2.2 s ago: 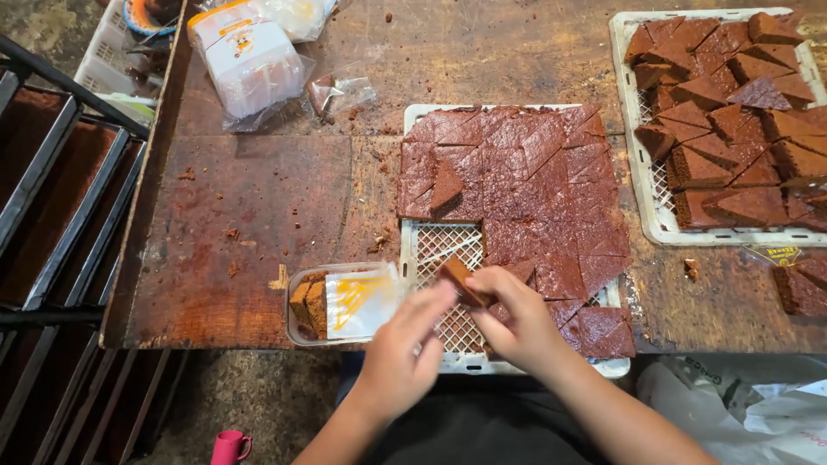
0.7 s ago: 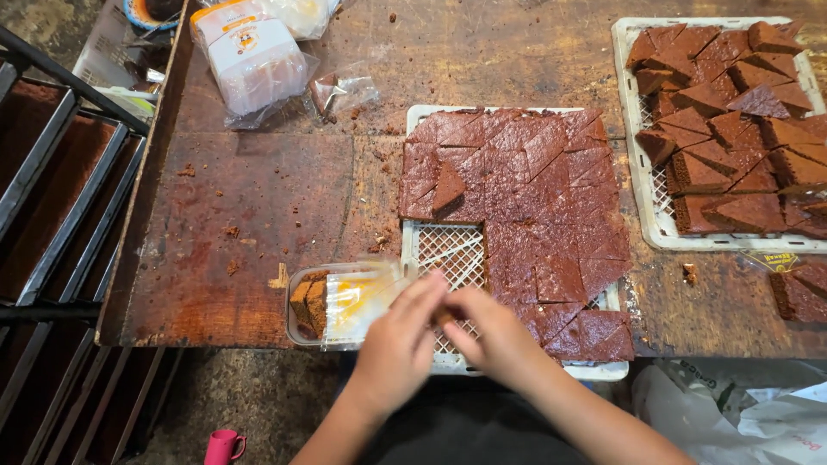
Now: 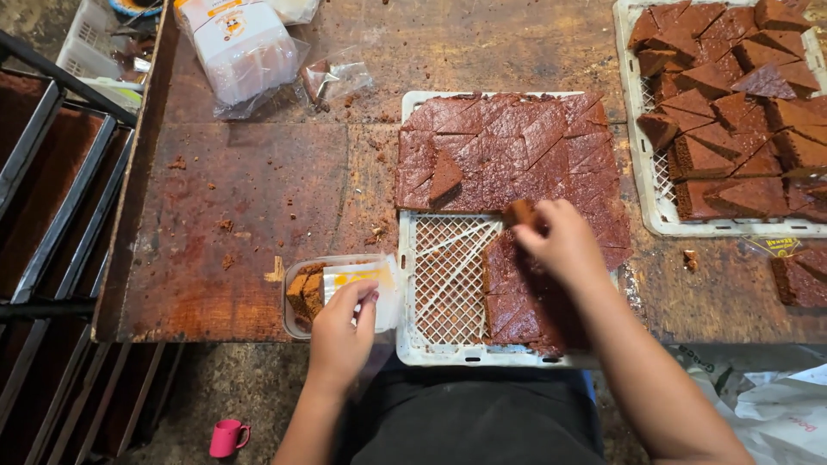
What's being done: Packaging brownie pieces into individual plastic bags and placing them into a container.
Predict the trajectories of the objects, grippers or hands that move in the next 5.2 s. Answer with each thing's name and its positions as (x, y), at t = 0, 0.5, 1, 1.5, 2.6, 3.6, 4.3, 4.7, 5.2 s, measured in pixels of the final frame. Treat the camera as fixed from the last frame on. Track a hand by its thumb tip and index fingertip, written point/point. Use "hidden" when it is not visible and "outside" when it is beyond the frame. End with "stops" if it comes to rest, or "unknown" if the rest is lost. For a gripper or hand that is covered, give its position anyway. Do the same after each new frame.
triangular brownie piece: (522, 213) (527, 212) (525, 220) (521, 222) (451, 285) hidden hidden hidden hidden
triangular brownie piece: hidden hidden hidden hidden hidden (502, 249) (523, 255) (557, 253) (551, 257)
clear plastic bag with yellow print: (360, 289) (355, 298) (362, 294) (400, 296) (455, 283) hidden hidden hidden hidden
left hand: (369, 301)/(375, 287) (387, 302)/(386, 282) (353, 339)/(367, 322) (424, 327)/(397, 335) (470, 358)/(503, 335) (380, 309)/(387, 307) (372, 306)/(378, 303) (367, 309)/(376, 311) (373, 309)/(383, 312)
right hand: (515, 230)/(530, 231) (535, 226)/(550, 215) (532, 235)/(547, 223) (454, 330)/(444, 297) (482, 293)/(488, 269) (491, 278)/(498, 272) (538, 274)/(546, 257) (585, 262)/(586, 253) (570, 273)/(587, 276)

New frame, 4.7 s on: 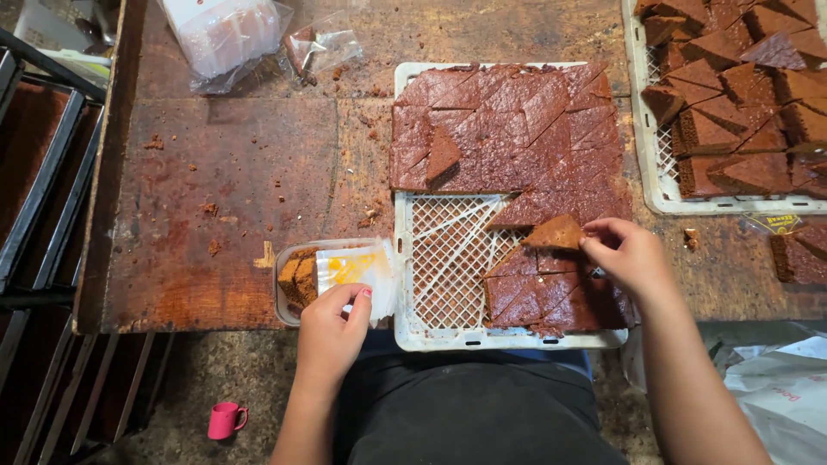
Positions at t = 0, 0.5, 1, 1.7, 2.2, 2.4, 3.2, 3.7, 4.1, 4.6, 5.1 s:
triangular brownie piece: (517, 213) (517, 213) (517, 213) (517, 213) (530, 225) (514, 256) (510, 267) (505, 262) (497, 256) (492, 258) (465, 248)
clear plastic bag with yellow print: (354, 275) (355, 274) (355, 271) (462, 309) hidden hidden hidden hidden hidden hidden hidden
left hand: (362, 296)/(371, 297) (368, 296)/(378, 298) (369, 300)/(377, 294) (441, 336)/(469, 312) (365, 302)/(375, 294) (385, 298)/(403, 266) (391, 297)/(386, 306) (384, 292)/(374, 298) (383, 288)/(371, 294) (381, 288)/(376, 293) (390, 304)/(416, 271)
right hand: (584, 242)/(585, 233) (568, 254)/(586, 257) (557, 245)/(572, 235) (494, 302)/(442, 285) (531, 220)/(548, 218) (527, 256)/(521, 230) (530, 241)/(527, 252) (514, 283)/(519, 253) (496, 269)/(515, 275) (512, 246)/(519, 242) (477, 261)/(474, 235)

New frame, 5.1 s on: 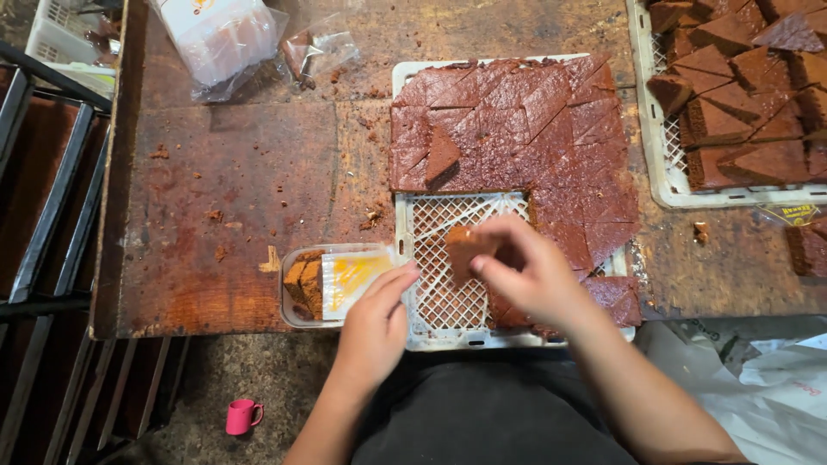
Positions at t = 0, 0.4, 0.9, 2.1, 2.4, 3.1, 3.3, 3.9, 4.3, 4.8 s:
triangular brownie piece: (467, 249) (464, 267) hidden hidden hidden hidden hidden hidden hidden hidden
triangular brownie piece: hidden hidden (523, 286) (455, 295) (447, 293) (441, 284) (470, 292) (463, 306) (520, 168) hidden
triangular brownie piece: hidden hidden hidden hidden (513, 290) (513, 290) (513, 290) (513, 290) (513, 290) (507, 307)
clear plastic bag with yellow print: (366, 278) (473, 265) hidden hidden hidden hidden hidden hidden hidden hidden
clear plastic bag with yellow print: hidden (356, 284) (360, 278) (357, 284) (357, 284) (357, 284) (357, 284) (466, 303) (516, 159) hidden
left hand: (393, 307)/(418, 274) (472, 349)/(507, 313) (379, 299)/(385, 287) (439, 307)/(453, 288) (448, 309)/(454, 286) (437, 297)/(442, 271) (442, 312)/(459, 272) (491, 367)/(525, 329) (419, 307)/(439, 273) (383, 294)/(388, 288)
right hand: (478, 263)/(475, 237) (490, 299)/(475, 250) (518, 304)/(511, 278) (470, 300)/(465, 281) (460, 301)/(458, 287) (461, 327)/(486, 276) (500, 304)/(500, 293) (498, 286)/(493, 262) (564, 220)/(575, 209) (513, 331)/(511, 285)

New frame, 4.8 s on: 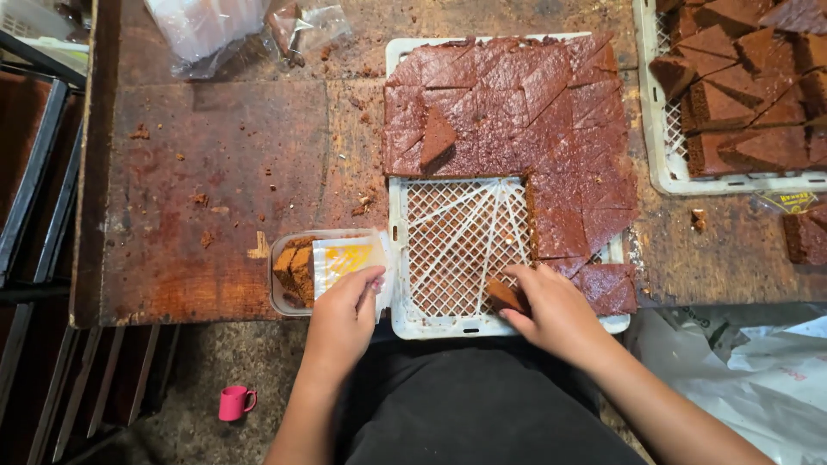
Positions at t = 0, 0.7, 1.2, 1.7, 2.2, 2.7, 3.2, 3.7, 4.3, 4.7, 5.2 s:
triangular brownie piece: (504, 294) (470, 259) hidden hidden hidden hidden hidden hidden hidden hidden hidden
triangular brownie piece: hidden (553, 239) (549, 225) (517, 252) (501, 269) (497, 277) (502, 271) (490, 292) (488, 289) (479, 287) (489, 279)
clear plastic bag with yellow print: (350, 265) (471, 270) hidden hidden hidden hidden hidden hidden hidden hidden hidden
left hand: (377, 282)/(382, 275) (479, 351)/(507, 329) (385, 285)/(378, 290) (384, 281)/(384, 290) (379, 282)/(378, 294) (379, 285)/(377, 294) (381, 286)/(380, 294) (380, 289)/(386, 288) (365, 283)/(374, 267) (364, 283)/(374, 272) (361, 285)/(373, 275)
right hand: (509, 319)/(507, 272) (505, 290)/(490, 257) (538, 245)/(543, 209) (531, 245)/(505, 247) (511, 261)/(521, 263) (503, 272)/(512, 267) (531, 246)/(532, 207) (505, 300)/(499, 286) (504, 306)/(492, 283) (498, 314)/(501, 302) (517, 306)/(514, 280)

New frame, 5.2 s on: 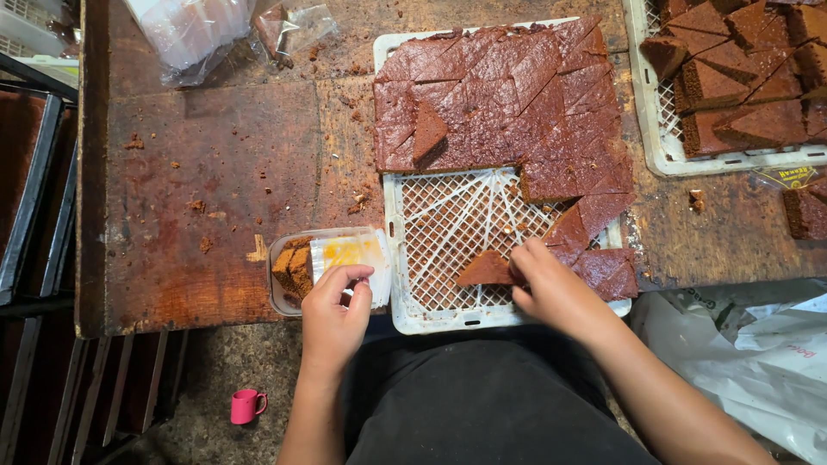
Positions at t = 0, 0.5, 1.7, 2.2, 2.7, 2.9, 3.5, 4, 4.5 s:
triangular brownie piece: (487, 270) (477, 287) (480, 300) (475, 292) (482, 293) (480, 292) (486, 280) (503, 268) (504, 239)
clear plastic bag with yellow print: (349, 261) (347, 261) (349, 259) (348, 259) (350, 260) (348, 260) (350, 260) (349, 261) (409, 262)
left hand: (358, 282)/(370, 272) (359, 284)/(371, 275) (373, 282)/(385, 274) (375, 280)/(386, 273) (373, 284)/(387, 274) (373, 282)/(385, 274) (372, 284)/(384, 275) (369, 283)/(387, 259) (415, 275)/(427, 258)
right hand: (517, 296)/(513, 270) (499, 304)/(490, 277) (497, 289)/(502, 295) (490, 301)/(494, 294) (513, 269)/(507, 268) (514, 303)/(495, 285) (508, 278)/(505, 281) (498, 289)/(517, 250) (519, 254)/(528, 222)

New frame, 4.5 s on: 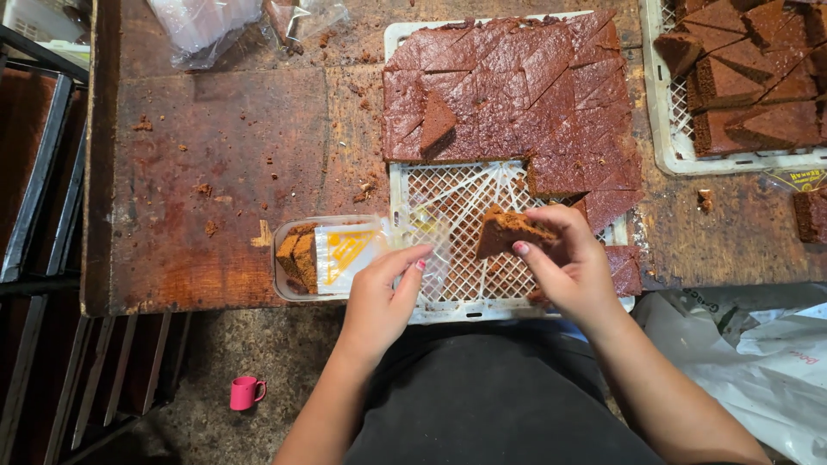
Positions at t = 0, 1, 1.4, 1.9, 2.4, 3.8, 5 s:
triangular brownie piece: (509, 232) (481, 205) hidden hidden hidden hidden hidden
triangular brownie piece: hidden hidden (557, 161) (468, 214) (447, 243) hidden hidden
triangular brownie piece: hidden hidden (539, 184) (458, 262) hidden hidden hidden
triangular brownie piece: hidden hidden (550, 254) hidden hidden (545, 260) (509, 265)
clear plastic bag with yellow print: (413, 252) (480, 191) hidden hidden hidden hidden hidden
clear plastic bag with yellow print: (348, 256) (348, 256) (347, 257) (349, 255) (449, 245) hidden hidden
clear plastic bag with yellow print: hidden hidden hidden hidden (341, 262) (410, 29) hidden
left hand: (419, 265)/(431, 249) (388, 264)/(381, 250) (364, 274)/(369, 267) (390, 270)/(388, 262) (457, 310)/(485, 282) (378, 271)/(371, 259) (377, 275)/(375, 283)
right hand: (523, 248)/(534, 216) (550, 242)/(503, 186) (578, 180)/(572, 153) (489, 212)/(498, 197) (469, 253)/(475, 224) (557, 253)/(557, 236) (521, 262)/(527, 260)

